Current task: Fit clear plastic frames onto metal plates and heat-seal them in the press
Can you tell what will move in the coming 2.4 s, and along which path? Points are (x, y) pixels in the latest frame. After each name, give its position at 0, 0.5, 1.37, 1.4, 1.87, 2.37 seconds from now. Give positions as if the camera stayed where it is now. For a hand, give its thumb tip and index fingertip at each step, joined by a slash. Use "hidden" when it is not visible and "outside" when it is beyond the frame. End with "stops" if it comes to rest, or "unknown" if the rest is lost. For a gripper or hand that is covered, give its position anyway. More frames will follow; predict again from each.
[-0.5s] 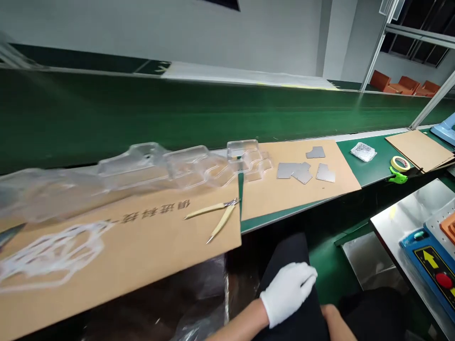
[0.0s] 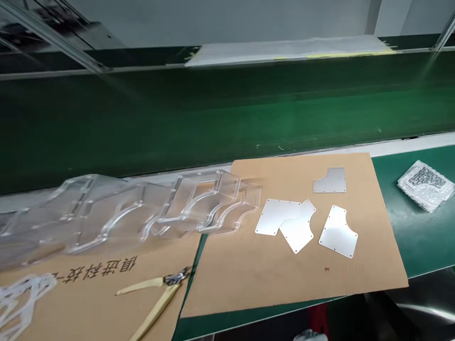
notched metal plate: (338, 233) (338, 233) (357, 223) (358, 222) (363, 217) outside

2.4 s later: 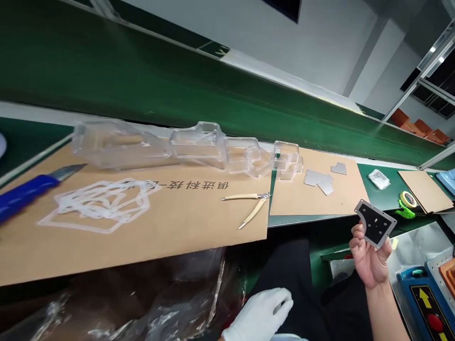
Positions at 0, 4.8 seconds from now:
notched metal plate: (375, 224) (335, 194)
left hand: (285, 301)/(282, 317) outside
right hand: (387, 235)/(363, 221) outside

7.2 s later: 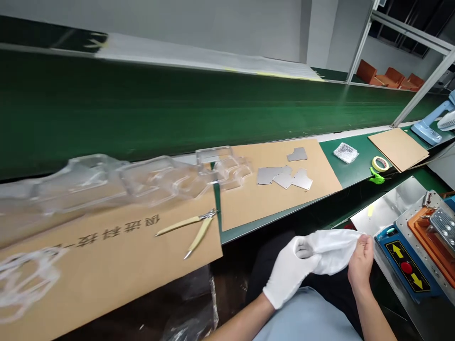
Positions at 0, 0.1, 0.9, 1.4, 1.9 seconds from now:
white protective bag: (332, 250) (335, 247) (332, 236) (338, 249) (340, 267)
clear plastic frame: hidden hidden (313, 228) (322, 197) (328, 177)
left hand: (317, 257)/(313, 245) (316, 256)/(311, 247) (312, 226)/(307, 214) (309, 192)/(302, 188) (328, 163)/(322, 161)
right hand: (363, 235)/(355, 240) (366, 234)/(358, 234) (347, 230)/(342, 225) (358, 227)/(350, 228) (362, 244)/(357, 241)

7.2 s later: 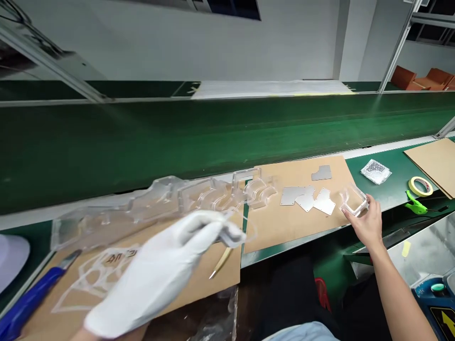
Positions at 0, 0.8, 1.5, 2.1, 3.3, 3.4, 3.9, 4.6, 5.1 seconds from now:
thin translucent white gasket: (238, 228) (336, 251) outside outside (379, 220) (386, 223) (394, 235) (383, 238) (379, 246)
left hand: (239, 216)/(240, 231) (330, 245)/(321, 254) (312, 316)/(322, 295) (363, 338)/(356, 336) (354, 211)/(347, 205) (355, 213)/(347, 207) (355, 210)/(352, 203) (378, 234)/(369, 242) (370, 256)/(365, 256)
right hand: (344, 209)/(365, 195) (351, 247)/(339, 241) outside outside (383, 223)/(380, 226) (391, 223)/(388, 227) (411, 225)/(408, 231) (401, 230)/(396, 228) (397, 240)/(391, 238)

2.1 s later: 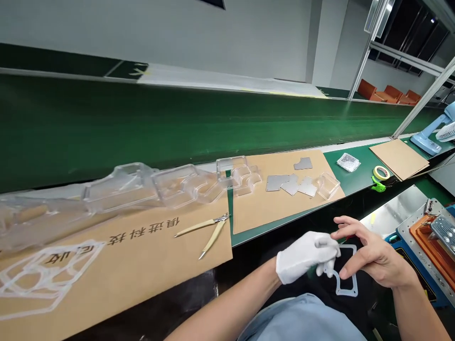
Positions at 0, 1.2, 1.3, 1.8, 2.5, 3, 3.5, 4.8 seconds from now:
thin translucent white gasket: (346, 270) (350, 191) (355, 193) (360, 197) (352, 199) (350, 204) (368, 219) (343, 189)
left hand: (341, 252)/(337, 260) (331, 191)/(325, 187) (332, 194)/(325, 190) (332, 190)/(329, 186) (349, 195)/(343, 204) (344, 209)/(341, 214) (363, 214)/(359, 214) (331, 184)/(329, 189)
right hand: (347, 265)/(342, 278) (353, 192)/(351, 196) (358, 191)/(357, 196) (370, 189)/(368, 194) (364, 191)/(361, 193) (361, 197)/(358, 200) (361, 210)/(354, 213) (349, 182)/(346, 185)

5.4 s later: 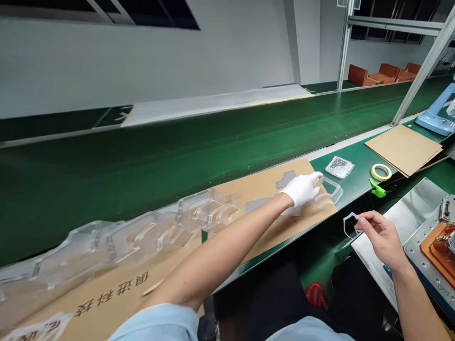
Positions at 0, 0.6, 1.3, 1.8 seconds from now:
clear plastic frame: (328, 190) (317, 203) (311, 203) (311, 203)
thin translucent white gasket: (351, 224) (353, 242) (326, 241) (316, 222)
left hand: (317, 190)/(321, 180) (316, 199)/(310, 189) (316, 236)/(318, 241) (306, 217)/(310, 221)
right hand: (358, 220)/(354, 219) (361, 235)/(356, 234) (331, 228)/(332, 227) (322, 219)/(324, 215)

